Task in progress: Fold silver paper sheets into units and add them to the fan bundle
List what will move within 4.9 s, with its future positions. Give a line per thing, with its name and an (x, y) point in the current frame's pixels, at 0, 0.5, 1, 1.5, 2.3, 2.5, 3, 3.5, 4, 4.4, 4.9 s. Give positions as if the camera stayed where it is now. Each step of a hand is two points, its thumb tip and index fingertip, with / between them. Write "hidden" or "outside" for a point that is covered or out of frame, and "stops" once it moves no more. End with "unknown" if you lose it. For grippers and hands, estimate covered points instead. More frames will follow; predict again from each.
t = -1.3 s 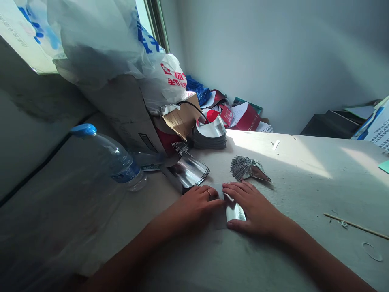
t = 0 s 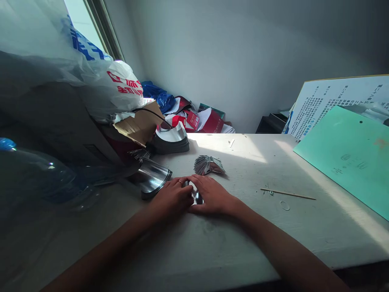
left hand: (190, 198)/(193, 194) (191, 201)/(193, 192) (193, 206)/(190, 198) (193, 207)/(190, 197) (194, 206)/(191, 197) (194, 206)/(191, 196) (195, 209)/(192, 194) (201, 212)/(192, 198) (202, 210)/(191, 198) (199, 211)/(196, 191) (190, 204)/(200, 190)
right hand: (188, 212)/(184, 179) (191, 212)/(185, 184) (202, 197)/(201, 200) (202, 190)/(197, 190) (204, 193)/(198, 180) (203, 194)/(198, 181) (204, 212)/(202, 179) (202, 204)/(204, 189) (204, 205)/(207, 199) (201, 211)/(199, 217) (206, 208)/(200, 185)

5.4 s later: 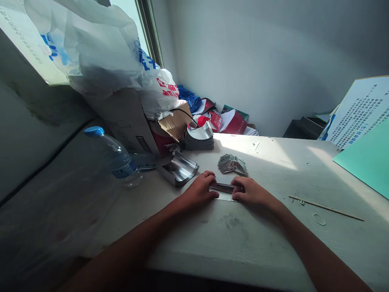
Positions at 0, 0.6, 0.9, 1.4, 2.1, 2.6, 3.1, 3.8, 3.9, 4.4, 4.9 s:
silver paper sheet with white back: (224, 191) (223, 188) (222, 188) (222, 187) (223, 183) (223, 184) (223, 186) (223, 188) (223, 187) (221, 191) (225, 193)
left hand: (217, 196)/(217, 189) (214, 190)/(214, 188) (212, 189)/(213, 189) (211, 190)/(211, 190) (211, 190)/(211, 191) (210, 188)/(211, 191) (210, 191)/(212, 195) (207, 191)/(212, 195) (206, 190)/(212, 194) (204, 187)/(213, 190) (216, 196)/(218, 194)
right hand: (233, 196)/(232, 191) (233, 189)/(232, 190) (235, 189)/(233, 189) (234, 187)/(232, 187) (239, 191)/(233, 190) (241, 190)/(234, 192) (237, 188)/(236, 195) (241, 194)/(232, 195) (243, 194)/(232, 195) (237, 205)/(229, 211) (244, 202)/(231, 207)

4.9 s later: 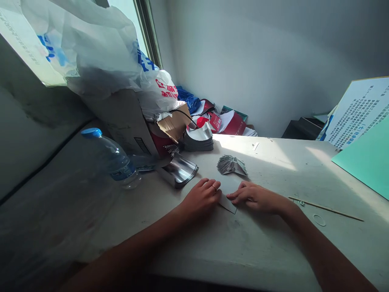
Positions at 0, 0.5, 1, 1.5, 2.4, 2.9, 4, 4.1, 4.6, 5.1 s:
left hand: (216, 198)/(218, 196) (215, 204)/(224, 199) (209, 203)/(220, 200) (218, 199)/(215, 199) (223, 203)/(218, 187) (222, 202)/(218, 187) (221, 199)/(219, 188) (220, 198)/(219, 189) (221, 201)/(219, 188) (217, 199)/(219, 187)
right hand: (244, 204)/(231, 209) (245, 206)/(229, 210) (255, 215)/(245, 228) (241, 195)/(234, 198) (233, 196)/(238, 187) (222, 193)/(227, 193) (222, 191)/(219, 181) (221, 192)/(218, 181) (221, 199)/(215, 183) (231, 196)/(217, 184)

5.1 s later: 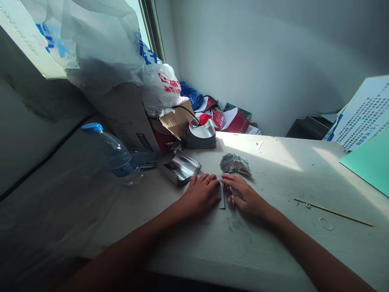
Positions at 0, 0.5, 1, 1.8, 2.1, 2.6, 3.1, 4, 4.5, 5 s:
right hand: (234, 195)/(219, 183) (229, 200)/(223, 192) (227, 206)/(219, 186) (228, 199)/(221, 183) (228, 201)/(221, 185) (228, 202)/(221, 185) (228, 202)/(221, 185) (228, 202)/(221, 186) (228, 201)/(219, 195) (227, 201)/(218, 196)

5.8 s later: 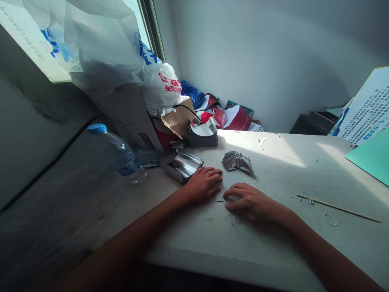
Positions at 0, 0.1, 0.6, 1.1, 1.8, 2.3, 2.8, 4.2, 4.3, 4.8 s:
silver paper sheet with white back: (224, 189) (223, 189) (231, 188) (233, 189) stops
left hand: (220, 189)/(223, 183) (220, 189)/(223, 183) (227, 201)/(224, 188) (227, 201)/(227, 188) (224, 199)/(227, 184) (224, 202)/(225, 185) (224, 202)/(223, 188) (228, 192)/(227, 191) (228, 191)/(227, 190) (229, 193)/(226, 191)
right hand: (236, 210)/(225, 214) (236, 206)/(227, 209) (237, 191)/(247, 193) (242, 176)/(237, 168) (228, 197)/(222, 183) (231, 199)/(224, 184) (230, 201)/(223, 186) (233, 192)/(229, 187) stops

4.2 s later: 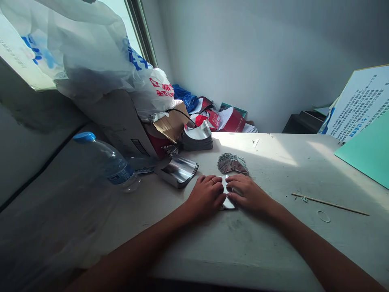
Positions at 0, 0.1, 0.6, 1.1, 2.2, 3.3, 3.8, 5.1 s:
left hand: (225, 195)/(224, 194) (224, 194)/(224, 193) (226, 197)/(222, 194) (227, 201)/(223, 194) (225, 204)/(225, 187) (219, 198)/(220, 191) (216, 196)/(221, 192) (214, 197)/(221, 189)
right hand: (229, 195)/(226, 190) (230, 195)/(226, 190) (229, 195)/(225, 190) (230, 198)/(226, 193) (228, 196)/(223, 190) (226, 196)/(221, 189) (225, 196)/(217, 186) (225, 195)/(218, 186)

